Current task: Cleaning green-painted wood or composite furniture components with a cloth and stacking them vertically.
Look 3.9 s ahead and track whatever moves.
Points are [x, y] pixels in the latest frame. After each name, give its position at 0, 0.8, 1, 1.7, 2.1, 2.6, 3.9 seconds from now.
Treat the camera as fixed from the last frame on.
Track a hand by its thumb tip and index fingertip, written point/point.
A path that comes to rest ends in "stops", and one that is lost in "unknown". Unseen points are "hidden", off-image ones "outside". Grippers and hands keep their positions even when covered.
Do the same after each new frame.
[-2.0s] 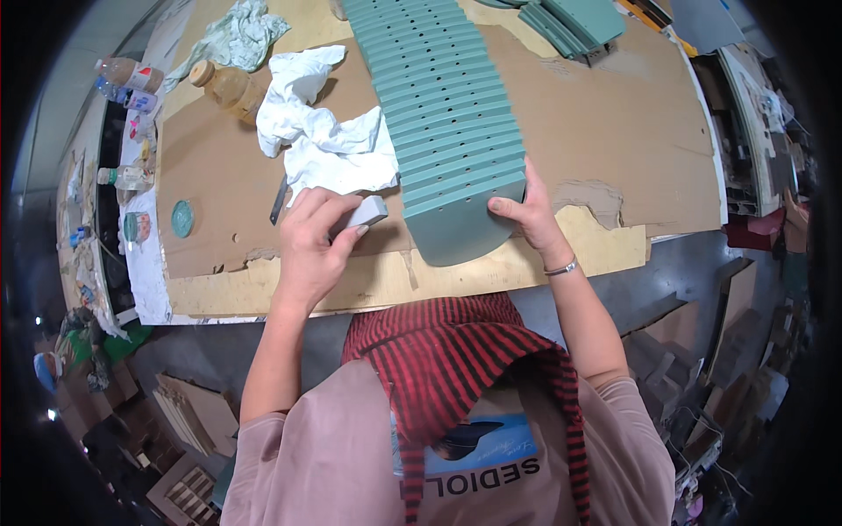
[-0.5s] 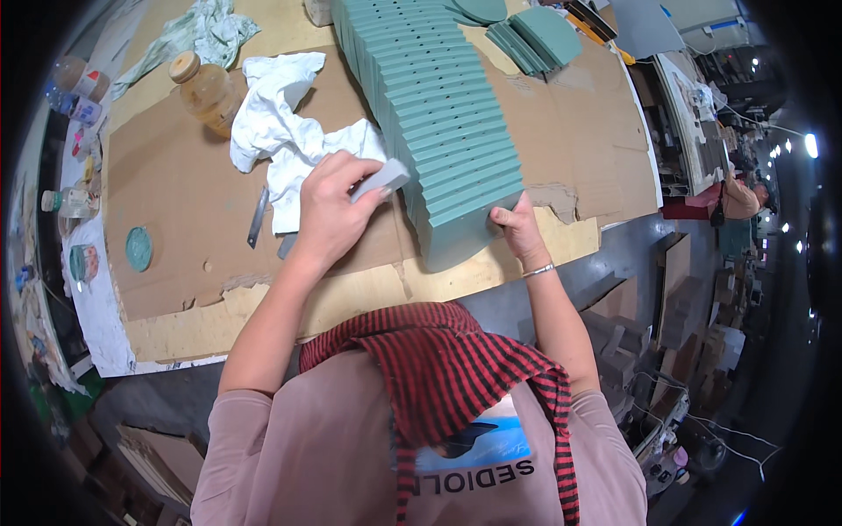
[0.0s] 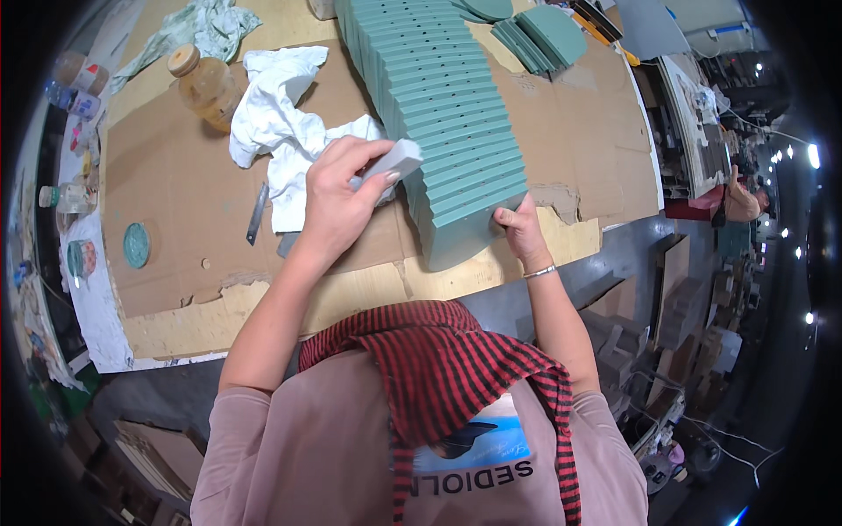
gray rectangular block: [392, 163] [379, 126] [372, 105] [382, 106] [386, 97] [423, 93] [373, 125]
long stack of green panels: [442, 118] [442, 114] [442, 116] [437, 115] [433, 113] [430, 115] [420, 104]
left hand: [386, 173]/[387, 149] [383, 136]/[375, 115] [377, 115]/[368, 92] [369, 114]/[384, 93] [366, 99]/[387, 88] [399, 90]/[423, 76] [351, 130]/[371, 107]
right hand: [493, 205]/[492, 167] [494, 208]/[492, 169] [495, 210]/[494, 171] [494, 218]/[492, 181] [487, 220]/[489, 176] [483, 220]/[488, 165] [482, 225]/[489, 169]

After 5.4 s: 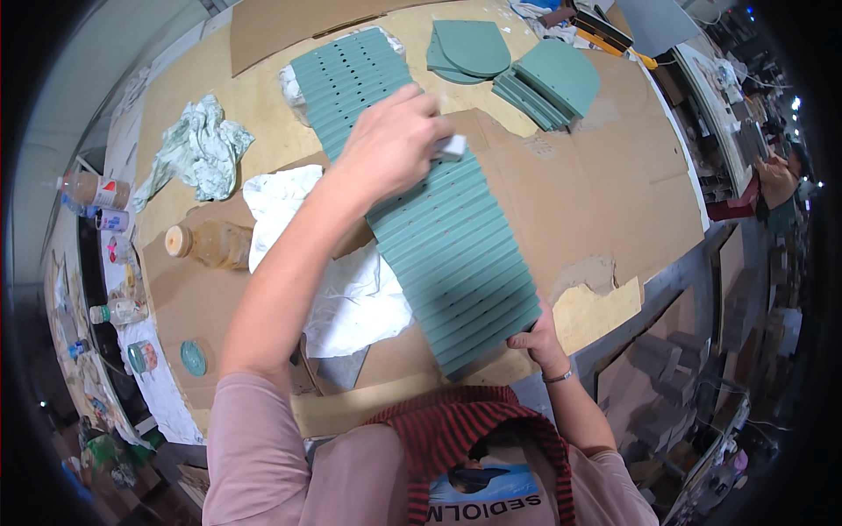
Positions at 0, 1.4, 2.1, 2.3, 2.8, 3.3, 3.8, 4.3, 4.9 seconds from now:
gray rectangular block: [447, 147] [291, 189] [284, 257] [269, 276] [256, 144] [359, 75] [333, 88] [308, 101] [215, 314]
long stack of green panels: [424, 204] [429, 179] [437, 180] [439, 174] [433, 179] [420, 189] [415, 189] [415, 191] [453, 165]
left hand: [425, 145]/[440, 132] [308, 193]/[301, 175] [306, 259]/[296, 234] [292, 274]/[283, 249] [283, 145]/[276, 124] [348, 81]/[358, 69] [315, 100]/[330, 82] [292, 112]/[304, 94] [222, 309]/[214, 294]
right hand: [504, 342]/[508, 270] [514, 338]/[520, 269] [519, 334]/[520, 277] [521, 329]/[523, 274] [517, 328]/[518, 276] [509, 344]/[511, 269] [506, 349]/[510, 266] [506, 345]/[512, 266] [543, 307]/[540, 267]

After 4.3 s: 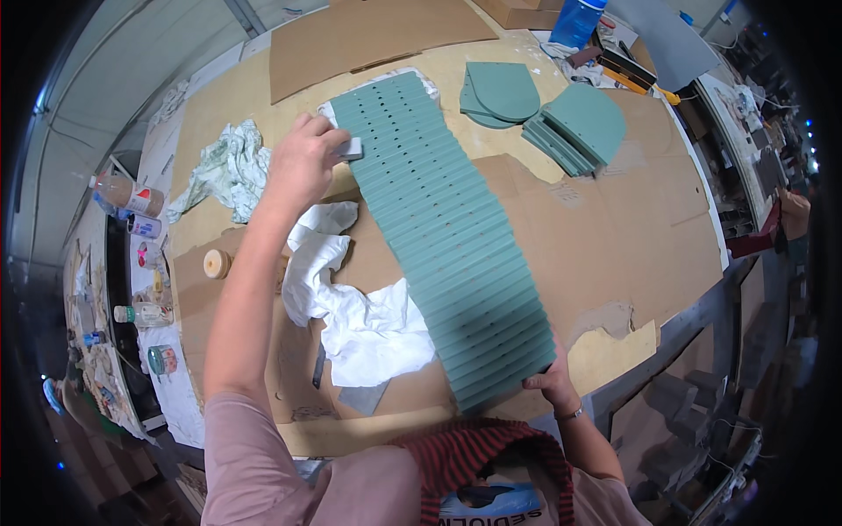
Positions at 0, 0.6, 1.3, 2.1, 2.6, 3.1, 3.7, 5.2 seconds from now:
gray rectangular block: [350, 149] [245, 335] [206, 369] [218, 378] stops
white cloth: [350, 305] [350, 305] [350, 305] [369, 292] [383, 377] [434, 330] [458, 304] [409, 338]
long stack of green panels: [445, 234] [482, 208] [485, 200] [465, 261] [460, 273] [459, 278] [452, 271] [458, 278]
left hand: [333, 153]/[344, 137] [252, 329]/[246, 314] [211, 359]/[198, 355] [338, 297]/[340, 262] [369, 355]/[388, 337] [416, 326]/[445, 293] [445, 346]/[489, 311] [407, 380]/[439, 360]
right hand: [521, 384]/[532, 309] [560, 349]/[560, 310] [563, 335]/[569, 298] [522, 357]/[530, 296] [500, 370]/[521, 287] stops

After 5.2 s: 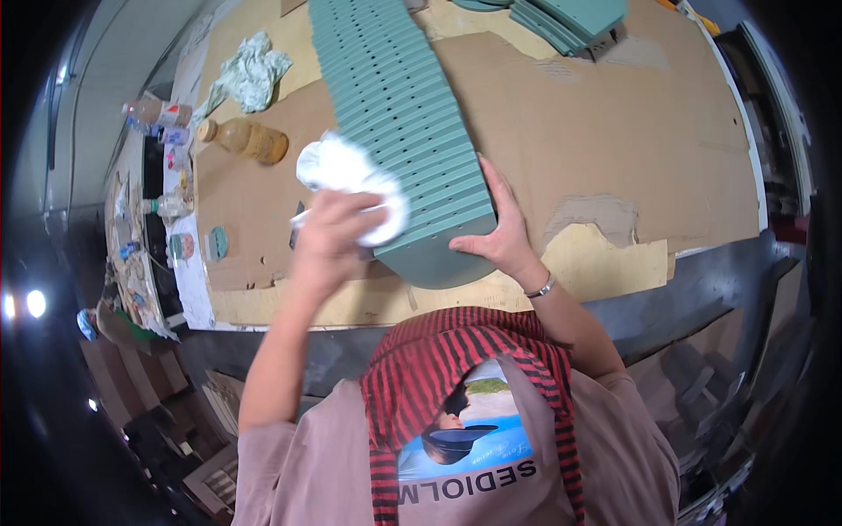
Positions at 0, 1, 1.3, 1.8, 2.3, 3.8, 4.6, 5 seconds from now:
gray rectangular block: [210, 246] [210, 246] [210, 246] [210, 246] [211, 246] [389, 132] [433, 111] [409, 121]
white cloth: [351, 187] [360, 137] [301, 168] [321, 188] stops
long stack of green panels: [407, 131] [399, 129] [402, 130] [418, 127] [458, 104] [402, 124] [407, 118] [405, 114]
left hand: [344, 229]/[373, 209] [365, 163]/[403, 141] [306, 185]/[323, 159] [297, 234]/[300, 226] [219, 257]/[217, 252] [362, 162]/[373, 130] [393, 140]/[405, 111] [381, 146]/[386, 117]
right hand: [447, 243]/[481, 155] [447, 249]/[481, 157] [449, 248]/[484, 158] [465, 241]/[493, 160] [524, 233]/[535, 191] [453, 251]/[486, 161] stops

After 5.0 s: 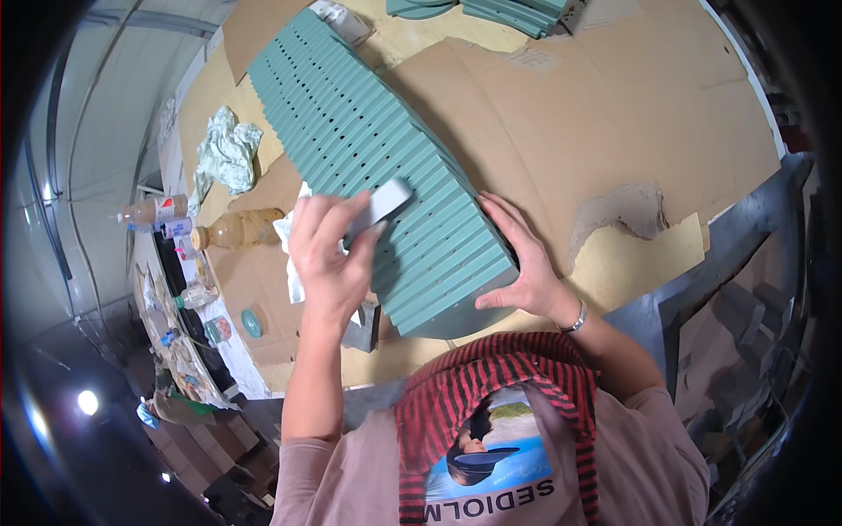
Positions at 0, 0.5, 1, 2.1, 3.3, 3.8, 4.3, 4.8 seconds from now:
gray rectangular block: [380, 206] [342, 184] [382, 138] [348, 87] [269, 241] [257, 289] [253, 330] [245, 332]
white cloth: [292, 243] [292, 243] [292, 243] [292, 243] [292, 243] [292, 243] [292, 243] [271, 281]
long stack of green panels: [382, 174] [381, 175] [380, 177] [384, 176] [378, 155] [398, 139] [442, 104] [416, 138]
left hand: [366, 221]/[359, 192] [340, 199]/[333, 171] [367, 160]/[367, 127] [342, 113]/[336, 90] [280, 255]/[263, 238] [266, 297]/[253, 291] [258, 330]/[250, 327] [328, 253]/[303, 222]

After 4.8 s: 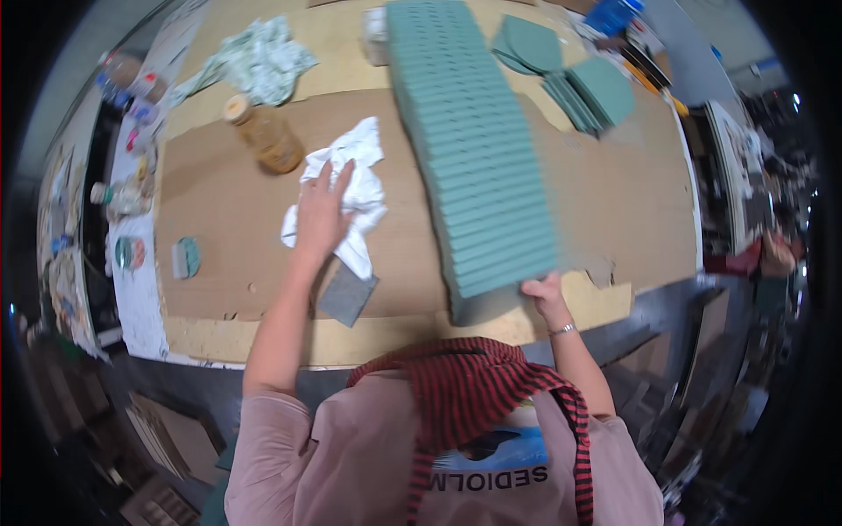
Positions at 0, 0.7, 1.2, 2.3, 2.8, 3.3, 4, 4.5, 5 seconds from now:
white cloth: [342, 195] [383, 206] [492, 245] [460, 103] [487, 131] [493, 115] [476, 117] [456, 116] [355, 133]
long stack of green panels: [476, 151] [477, 171] [474, 168] [466, 168] [463, 162] [475, 164] [465, 163] stops
left hand: [340, 206]/[337, 164] [385, 211]/[411, 192] [469, 258]/[499, 232] [456, 119]/[453, 81] [456, 122]/[494, 118] [487, 115]/[506, 118] [476, 119]/[502, 119] [461, 118]/[487, 118] [358, 122]/[381, 115]
right hand: [519, 283]/[522, 241] [505, 283]/[527, 213] [496, 277]/[514, 211] [489, 292]/[517, 218] [494, 296]/[520, 222] [540, 144]/[514, 121] [508, 131]/[495, 104] [503, 129]/[492, 102] [514, 129]/[495, 104]

